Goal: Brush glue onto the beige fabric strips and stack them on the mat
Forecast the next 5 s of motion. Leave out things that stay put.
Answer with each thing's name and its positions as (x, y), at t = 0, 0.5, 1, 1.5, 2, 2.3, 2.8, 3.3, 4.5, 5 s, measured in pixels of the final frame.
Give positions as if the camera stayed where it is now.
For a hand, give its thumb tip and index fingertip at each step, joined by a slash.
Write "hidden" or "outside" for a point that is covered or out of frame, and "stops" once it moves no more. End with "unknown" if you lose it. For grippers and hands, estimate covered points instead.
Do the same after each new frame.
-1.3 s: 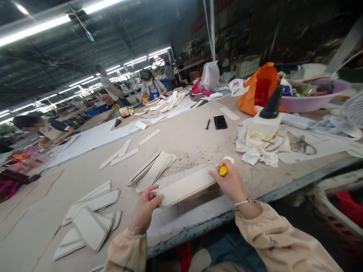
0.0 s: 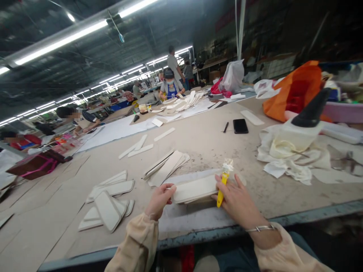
yellow glue brush: (223, 184) (223, 184) (245, 195) (270, 191) (274, 188) (272, 188) (289, 182) (296, 177) (284, 188) (271, 186)
cream and beige layered strip: (197, 188) (195, 188) (203, 198) (242, 200) (249, 206) (247, 207) (257, 197) (265, 211) (248, 237) (155, 205)
left hand: (177, 189)/(177, 188) (180, 191)/(180, 187) (197, 193)/(191, 193) (235, 180)/(226, 175) (239, 178)/(233, 172) (235, 177)/(233, 172) (242, 190)/(256, 193) (260, 241)/(260, 243) (240, 244)/(236, 253) (147, 213)/(153, 211)
right hand: (217, 195)/(217, 192) (218, 195)/(217, 193) (223, 202)/(236, 203) (246, 195)/(261, 194) (250, 192)/(266, 192) (248, 190)/(261, 190) (264, 180)/(279, 183) (268, 176)/(285, 176) (256, 181)/(270, 182) unknown

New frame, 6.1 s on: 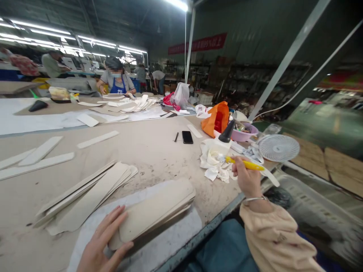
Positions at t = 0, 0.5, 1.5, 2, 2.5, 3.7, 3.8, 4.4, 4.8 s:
yellow glue brush: (241, 162) (225, 152) (227, 154) (227, 155) (218, 169) (201, 184) (201, 184) (153, 216) (190, 191)
left hand: (128, 239)/(127, 214) (127, 240)/(128, 215) (125, 239)/(123, 212) (126, 238)/(122, 212) (128, 243)/(117, 210) (127, 239)/(121, 211) (127, 240)/(121, 211) (129, 244)/(119, 211) (128, 240)/(123, 213)
right hand: (236, 159)/(231, 160) (218, 151)/(222, 160) (222, 153)/(223, 158) (219, 155)/(220, 155) (219, 168)/(213, 171) (194, 179)/(194, 183) (195, 180)/(195, 183) (147, 209)/(147, 218) (185, 186)/(185, 192)

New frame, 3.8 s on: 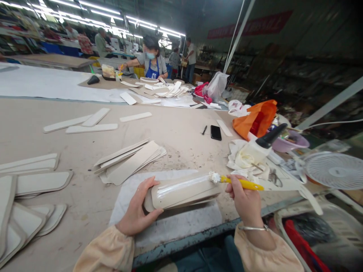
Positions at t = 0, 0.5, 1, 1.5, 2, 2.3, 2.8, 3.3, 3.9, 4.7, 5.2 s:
yellow glue brush: (237, 182) (188, 195) (224, 185) (249, 181) (209, 199) (230, 192) (219, 202) (210, 194) (188, 205) (224, 192) (207, 202)
right hand: (233, 176)/(228, 179) (185, 187)/(180, 194) (221, 179)/(216, 184) (242, 176)/(236, 177) (206, 197)/(201, 193) (223, 190)/(220, 187) (213, 198)/(206, 197) (207, 191)/(202, 190) (187, 205)/(182, 200) (218, 189)/(214, 187) (203, 197)/(198, 200)

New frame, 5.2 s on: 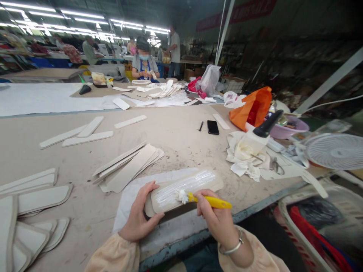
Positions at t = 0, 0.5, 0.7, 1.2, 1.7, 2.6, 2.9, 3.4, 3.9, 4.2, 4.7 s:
yellow glue brush: (205, 200) (239, 185) (221, 190) (249, 188) (272, 185) (244, 175) (234, 171) (223, 170) (217, 171) (221, 169) (224, 169)
cream insert strip: (132, 167) (132, 167) (132, 167) (132, 167) (137, 163) (200, 189) (193, 185) (188, 188) (183, 190) stops
left hand: (160, 209)/(155, 185) (159, 209)/(155, 186) (159, 209)/(155, 187) (142, 200)/(141, 185) (128, 183)/(124, 177) (178, 187)/(174, 192) (170, 188)/(167, 179) (163, 192)/(159, 186) (161, 193)/(158, 191) stops
right hand: (200, 196)/(196, 199) (231, 181)/(227, 180) (215, 190)/(212, 186) (242, 183)/(233, 179) (268, 180)/(256, 175) (233, 177)/(237, 173) (222, 172)/(230, 170) (214, 172)/(218, 170) (210, 174)/(212, 170) (214, 173)/(216, 168) (215, 175)/(218, 170)

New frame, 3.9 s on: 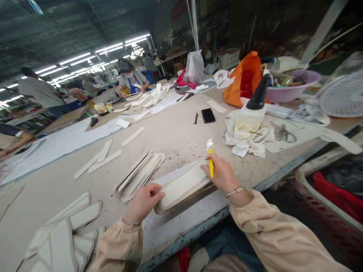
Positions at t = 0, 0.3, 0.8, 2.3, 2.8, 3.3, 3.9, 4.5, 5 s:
yellow glue brush: (210, 160) (214, 157) (217, 156) (245, 141) (239, 150) (233, 149) (231, 149) (229, 150) (232, 148)
beige fabric strip: (185, 196) (185, 196) (185, 196) (252, 197) (256, 213) (250, 214) (243, 211) (242, 206) (243, 200)
cream insert strip: (182, 186) (185, 184) (186, 184) (269, 208) (277, 228) (267, 228) (254, 225) (251, 215) (254, 207)
left hand: (163, 193)/(162, 191) (163, 192)/(161, 190) (163, 191)/(160, 191) (228, 200)/(223, 193) (245, 237)/(253, 227) (241, 236)/(244, 228) (235, 234)/(240, 230) (234, 232)/(241, 230) (224, 216)/(233, 213)
right hand: (204, 165)/(206, 160) (209, 163)/(208, 158) (209, 165)/(211, 158) (233, 152)/(240, 146) (226, 158)/(231, 151) (221, 158)/(230, 152) (218, 156)/(228, 152) (218, 156)/(225, 153) (219, 154)/(228, 151)

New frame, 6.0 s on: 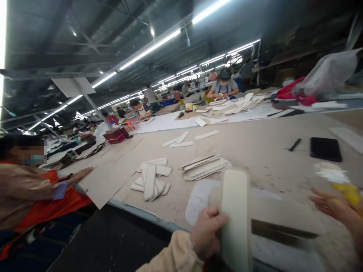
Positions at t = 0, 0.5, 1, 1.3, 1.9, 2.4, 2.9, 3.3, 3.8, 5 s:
yellow glue brush: hidden hidden (307, 204) (263, 203) (292, 203) (345, 219) (242, 209) (256, 205) outside outside
beige fabric strip: (247, 221) (156, 179) (167, 175) stops
cream insert strip: (235, 221) (152, 178) (172, 170) stops
left hand: (229, 216)/(233, 216) (150, 169)/(151, 171) (207, 203)/(202, 180) (229, 214)/(224, 185) (226, 209)/(225, 187) (226, 209)/(221, 185) (227, 210)/(218, 182) (228, 212)/(221, 184) (227, 210)/(220, 183) (227, 210)/(222, 185)

